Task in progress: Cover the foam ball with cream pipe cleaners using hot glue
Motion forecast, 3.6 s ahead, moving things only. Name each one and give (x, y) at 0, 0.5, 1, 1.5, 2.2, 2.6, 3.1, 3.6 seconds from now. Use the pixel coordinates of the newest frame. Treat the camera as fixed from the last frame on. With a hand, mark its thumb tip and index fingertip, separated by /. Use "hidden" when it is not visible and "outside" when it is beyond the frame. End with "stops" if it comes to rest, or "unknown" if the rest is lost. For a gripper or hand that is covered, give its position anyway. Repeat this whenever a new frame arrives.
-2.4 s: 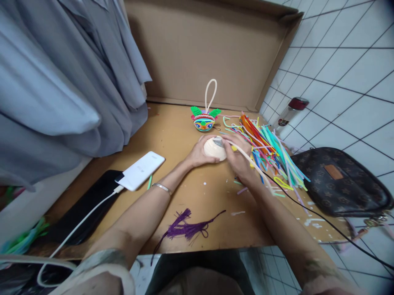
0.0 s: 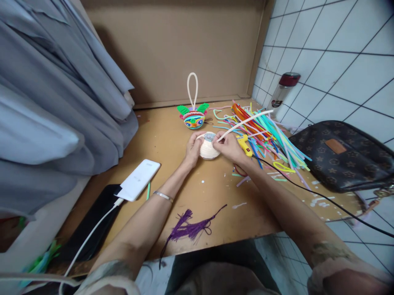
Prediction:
cream-wrapped foam ball: (209, 146) (209, 145) (207, 145) (204, 143) stops
cream pipe cleaner: (243, 122) (244, 123) (244, 132) (229, 138) (225, 139) (225, 139) stops
left hand: (203, 136)/(205, 134) (202, 136)/(205, 134) (201, 137)/(203, 133) (198, 137)/(201, 133) (191, 136)/(199, 133) (191, 135)/(198, 132) (191, 135)/(196, 131) (198, 137)/(197, 131)
right hand: (213, 144)/(214, 145) (213, 144)/(214, 144) (212, 142)/(213, 144) (206, 140)/(215, 135) (201, 140)/(206, 130) (201, 139)/(207, 129) (200, 139)/(206, 129) (203, 139)/(210, 129)

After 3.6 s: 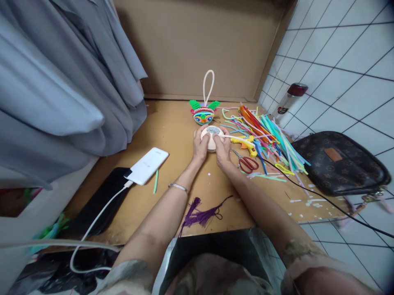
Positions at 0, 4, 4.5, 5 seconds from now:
cream-wrapped foam ball: (212, 138) (211, 134) (206, 133) (201, 129)
cream pipe cleaner: (236, 138) (232, 150) (194, 152) (184, 147)
left hand: (208, 132)/(207, 126) (217, 140)/(207, 127) (213, 137)/(199, 127) (209, 134)/(196, 124)
right hand: (213, 134)/(219, 126) (215, 137)/(216, 130) (220, 135)/(221, 128) (241, 144)/(254, 141)

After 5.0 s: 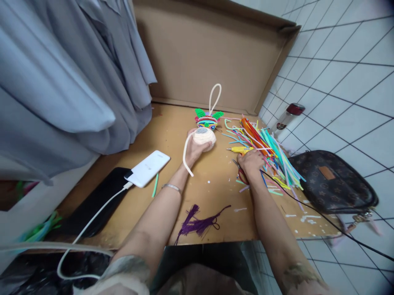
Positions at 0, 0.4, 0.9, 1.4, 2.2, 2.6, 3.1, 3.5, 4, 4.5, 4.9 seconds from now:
cream-wrapped foam ball: (204, 137) (211, 141) (214, 144) (216, 145) stops
cream pipe cleaner: (185, 153) (188, 157) (195, 159) stops
yellow hot glue gun: (243, 151) (251, 134) (235, 134) stops
left hand: (210, 143)/(199, 132) (215, 149)/(207, 135) (218, 154)/(212, 135) (218, 155)/(215, 136) stops
right hand: (240, 155)/(252, 153) (247, 140)/(252, 139) (232, 141)/(238, 138) (233, 142)/(238, 137) stops

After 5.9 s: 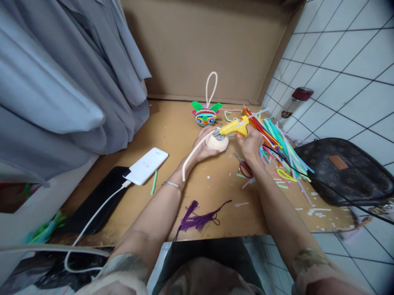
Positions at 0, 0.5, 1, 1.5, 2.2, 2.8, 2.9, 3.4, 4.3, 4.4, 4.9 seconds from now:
cream pipe cleaner: (191, 152) (191, 152) (195, 155) (190, 152) (189, 150) (237, 148) (243, 142) (247, 133) (249, 129) stops
yellow hot glue gun: (236, 127) (236, 127) (236, 127) (242, 126) (238, 139) (247, 147) stops
left hand: (219, 152)/(218, 130) (219, 152)/(217, 130) (219, 152)/(218, 130) (218, 150)/(215, 130) (217, 149)/(212, 129) (218, 148)/(214, 129) (217, 149)/(214, 129) (218, 150)/(215, 129) (217, 151)/(214, 130) (218, 149)/(214, 130) (211, 135)/(213, 130)
right hand: (238, 135)/(241, 132) (238, 135)/(241, 131) (238, 134)/(240, 131) (241, 134)/(245, 132) (237, 137)/(245, 133) (219, 133)/(212, 133) (222, 130)/(218, 132) (221, 132)/(223, 135) (218, 137)/(220, 139) stops

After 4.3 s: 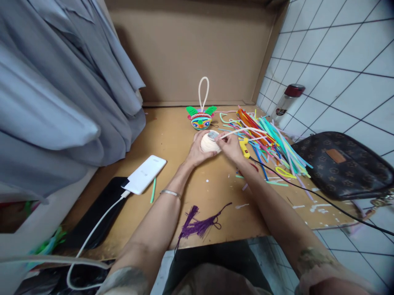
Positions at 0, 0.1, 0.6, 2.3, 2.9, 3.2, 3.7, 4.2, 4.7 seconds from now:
left hand: (214, 153)/(210, 133) (215, 152)/(210, 133) (207, 139)/(209, 133) unknown

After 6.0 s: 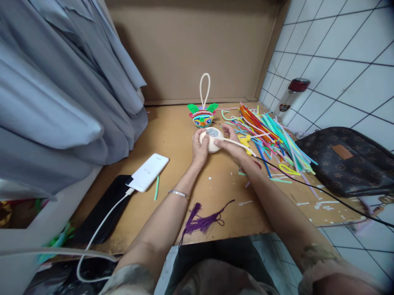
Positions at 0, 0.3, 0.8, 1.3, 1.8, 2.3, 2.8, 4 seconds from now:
cream pipe cleaner: (237, 143) (230, 148) (212, 161) (215, 165) (220, 166) (221, 166) (221, 164) (205, 150)
left hand: (206, 135)/(205, 131) (201, 134)/(201, 132) (199, 135)/(200, 133) (203, 137)/(204, 133) (205, 138)/(205, 133) (206, 137)/(203, 134) (205, 136)/(206, 136) (217, 148)/(206, 130)

